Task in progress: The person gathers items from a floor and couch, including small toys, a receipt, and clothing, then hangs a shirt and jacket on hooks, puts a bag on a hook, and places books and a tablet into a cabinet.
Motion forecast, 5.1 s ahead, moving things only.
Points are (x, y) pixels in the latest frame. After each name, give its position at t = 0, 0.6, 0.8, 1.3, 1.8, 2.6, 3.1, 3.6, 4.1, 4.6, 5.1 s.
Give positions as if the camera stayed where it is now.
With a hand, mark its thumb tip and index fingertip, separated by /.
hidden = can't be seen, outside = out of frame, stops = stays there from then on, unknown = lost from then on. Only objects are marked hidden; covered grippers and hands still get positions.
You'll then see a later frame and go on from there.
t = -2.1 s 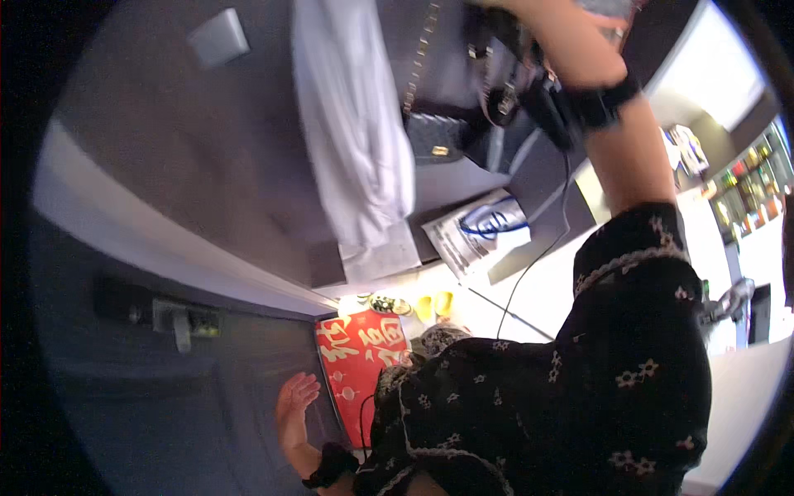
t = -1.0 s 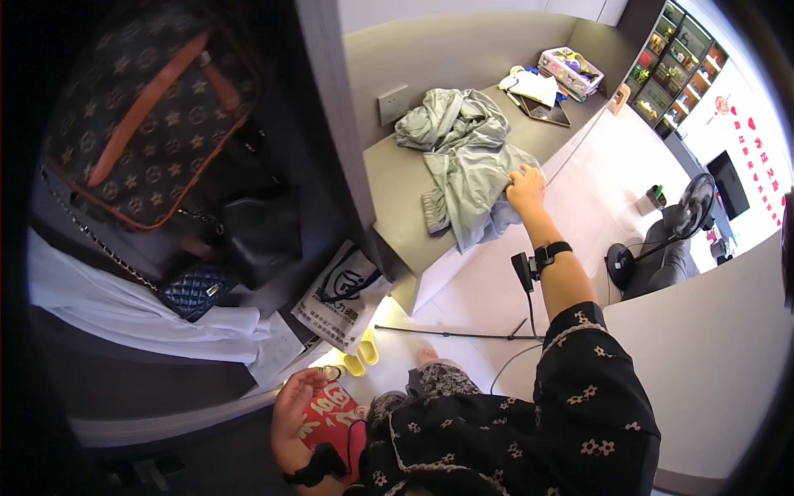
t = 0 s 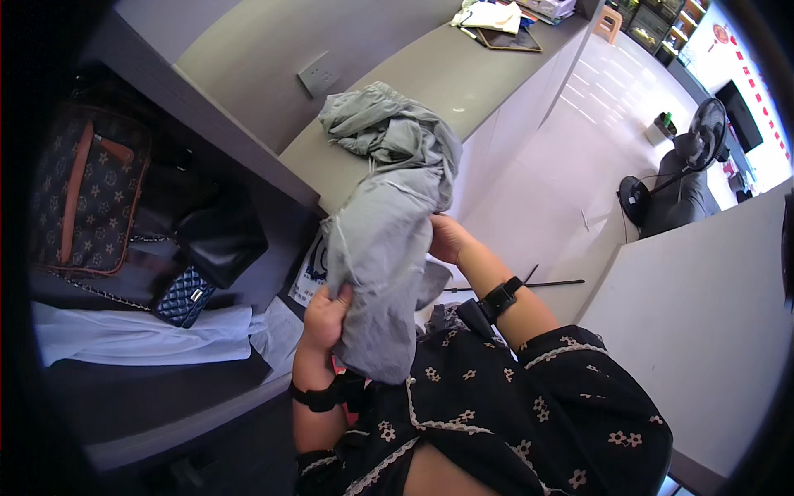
gray jacket: (387, 223) (470, 213) (491, 214) (483, 204) (527, 233) (376, 252) (366, 372) (306, 378) (103, 386) (59, 321) hidden
left hand: (345, 283)/(355, 276) (346, 251)/(346, 236) (405, 255)/(405, 228) (395, 243)/(384, 224) (485, 270)/(490, 256) (449, 270)/(448, 218) (345, 284)/(296, 279) (272, 453)/(261, 410) unknown
right hand: (415, 209)/(406, 207) (641, 169)/(622, 150) (626, 180)/(601, 160) (617, 167)/(594, 150) (694, 352)/(687, 320) (449, 256)/(444, 219) (522, 400)/(496, 396) (405, 280)/(403, 242) unknown

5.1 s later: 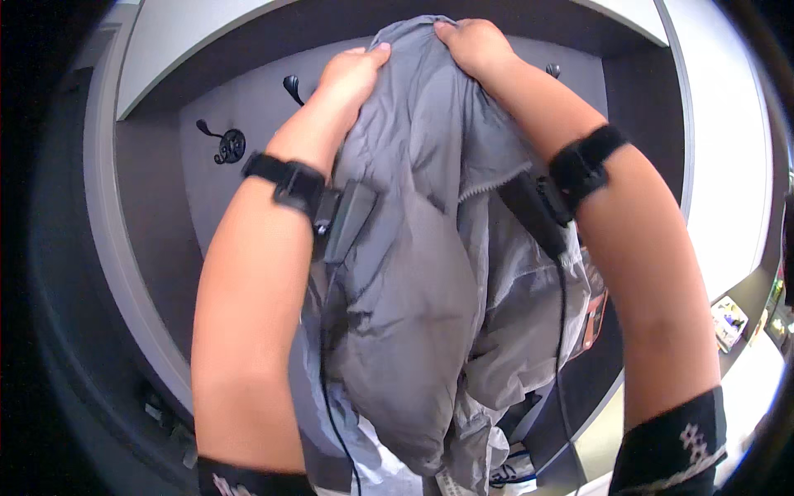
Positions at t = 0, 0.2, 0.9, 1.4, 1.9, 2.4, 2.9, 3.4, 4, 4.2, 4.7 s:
gray jacket: (428, 254) (425, 274) (425, 412) stops
white tote bag with blue handles and books inside: (511, 465) (511, 465) (511, 465) (511, 465) (483, 477) (552, 459) (548, 486) (566, 494) outside outside outside
left hand: (387, 48)/(385, 59) (377, 82)/(372, 88) (440, 426)/(447, 402) outside (503, 477)/(507, 476) (506, 474)/(515, 473) (505, 493)/(507, 481) outside/(499, 485) outside outside outside
right hand: (430, 28)/(448, 41) (422, 72)/(442, 81) (449, 464)/(440, 447) outside outside outside outside outside outside outside outside

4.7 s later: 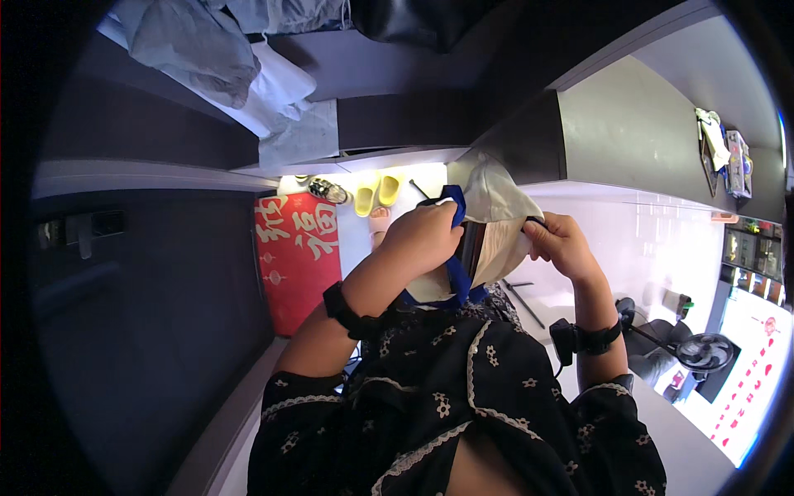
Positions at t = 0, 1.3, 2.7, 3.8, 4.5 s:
white tote bag with blue handles and books inside: (481, 236) (469, 201) (514, 250) (558, 276) hidden
left hand: (462, 230)/(454, 215) (436, 205)/(431, 185) (329, 393)/(361, 270) (580, 215)/(575, 134) unknown
right hand: (527, 223)/(529, 243) (522, 180)/(521, 202) (492, 231)/(500, 236) (509, 165)/(493, 190) unknown

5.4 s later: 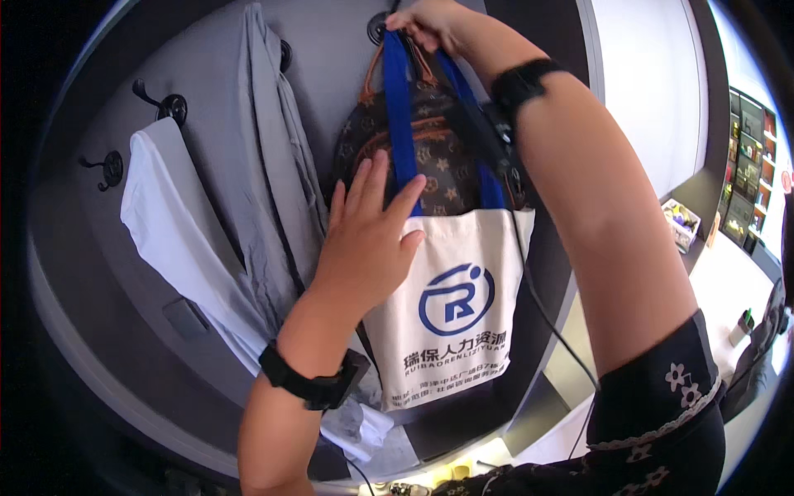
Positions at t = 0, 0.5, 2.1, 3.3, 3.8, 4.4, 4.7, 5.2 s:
white tote bag with blue handles and books inside: (449, 304) (449, 313) (496, 324) (496, 324) hidden hidden hidden hidden
folded white canvas bag with blue logo: (650, 252) (650, 252) (650, 252) (650, 252) (658, 245) (663, 241) (687, 256) (695, 263)
left hand: (413, 227)/(412, 176) (442, 328)/(460, 290) (541, 407)/(535, 401) (644, 276)/(643, 261) (647, 249)/(643, 248) (662, 258)/(661, 252) (691, 272)/(687, 267) (690, 262)/(678, 265)
right hand: (390, 24)/(392, 28) (439, 70)/(443, 56) outside (698, 371)/(695, 378) (694, 321)/(693, 329) (695, 296)/(694, 300) (700, 264)/(689, 248) (704, 262)/(693, 263)

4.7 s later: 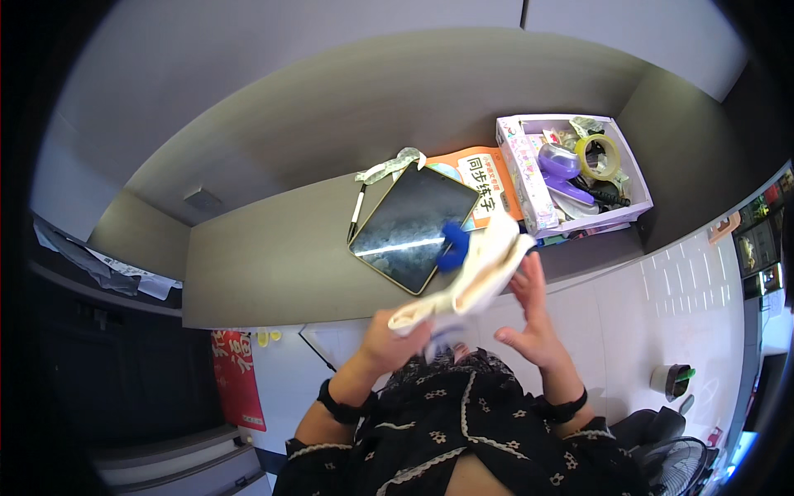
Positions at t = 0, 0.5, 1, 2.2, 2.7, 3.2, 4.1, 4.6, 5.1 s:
folded white canvas bag with blue logo: (469, 279) (461, 316) (519, 326) (545, 285) (447, 284) (296, 281) (313, 245) (305, 247) (301, 246)
black tablet with gold rim: (413, 227) (413, 227) (413, 227) (413, 227) (413, 227) (417, 226) (485, 194) (593, 145) (596, 145)
left hand: (429, 325)/(437, 302) (411, 311)/(422, 276) (488, 328)/(477, 280) (496, 301)/(505, 280) (401, 307)/(421, 277) (273, 307)/(284, 272) (293, 278)/(297, 255) (290, 280)/(289, 261) (288, 280)/(286, 263)
right hand: (497, 327)/(532, 257) (507, 338)/(497, 301) (553, 345)/(561, 305) (596, 281)/(564, 252) (489, 275)/(459, 259) (437, 267)/(448, 240) (516, 194)/(510, 201) (613, 151)/(604, 156) (627, 164)/(607, 181)

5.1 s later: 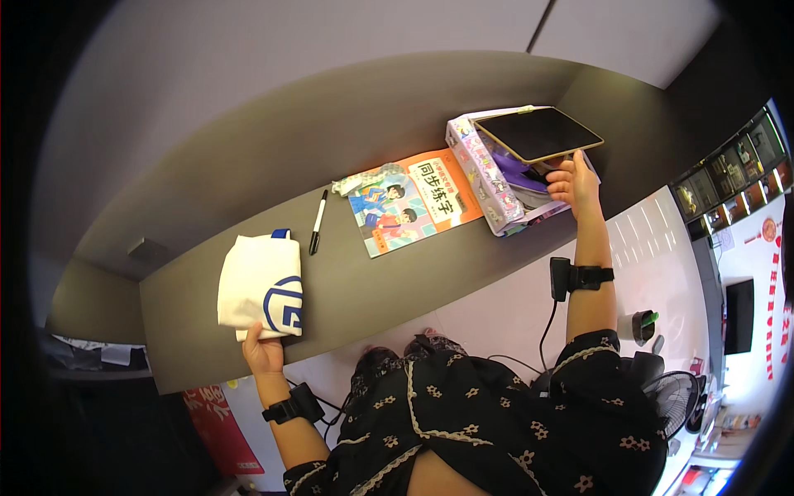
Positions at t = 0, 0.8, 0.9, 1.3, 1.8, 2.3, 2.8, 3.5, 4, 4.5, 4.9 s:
crumpled white wipe: (367, 180) (355, 209) (372, 242) (351, 300) (355, 283) (361, 273) (327, 341) (282, 340) hidden hidden hidden
orange children's workbook: (412, 201) (412, 201) (412, 201) (412, 201) (412, 201) (406, 206) (452, 153) (510, 132) stops
light gray cabinet door: (627, 35) (627, 35) (627, 35) (627, 35) (627, 35) (627, 35) (627, 35) (627, 35) (698, 51) (768, 174) (755, 174)
left hand: (258, 324)/(249, 306) (256, 328)/(247, 308) (246, 331)/(230, 313) (336, 278)/(335, 253) (349, 255)/(347, 238) (365, 243)/(365, 248) (324, 292)/(333, 297) (268, 265)/(277, 271) (244, 277)/(242, 274) (248, 312)/(240, 296) (254, 311)/(248, 313)
right hand: (577, 151)/(557, 167) (401, 195)/(393, 192) (415, 220)/(405, 220) (361, 281)/(353, 275) (448, 248)/(439, 240) (437, 230)/(429, 234) (529, 174)/(516, 176) (593, 71)/(564, 60) (648, 138)/(635, 120) (727, 251)/(727, 259) (722, 252)/(720, 258)

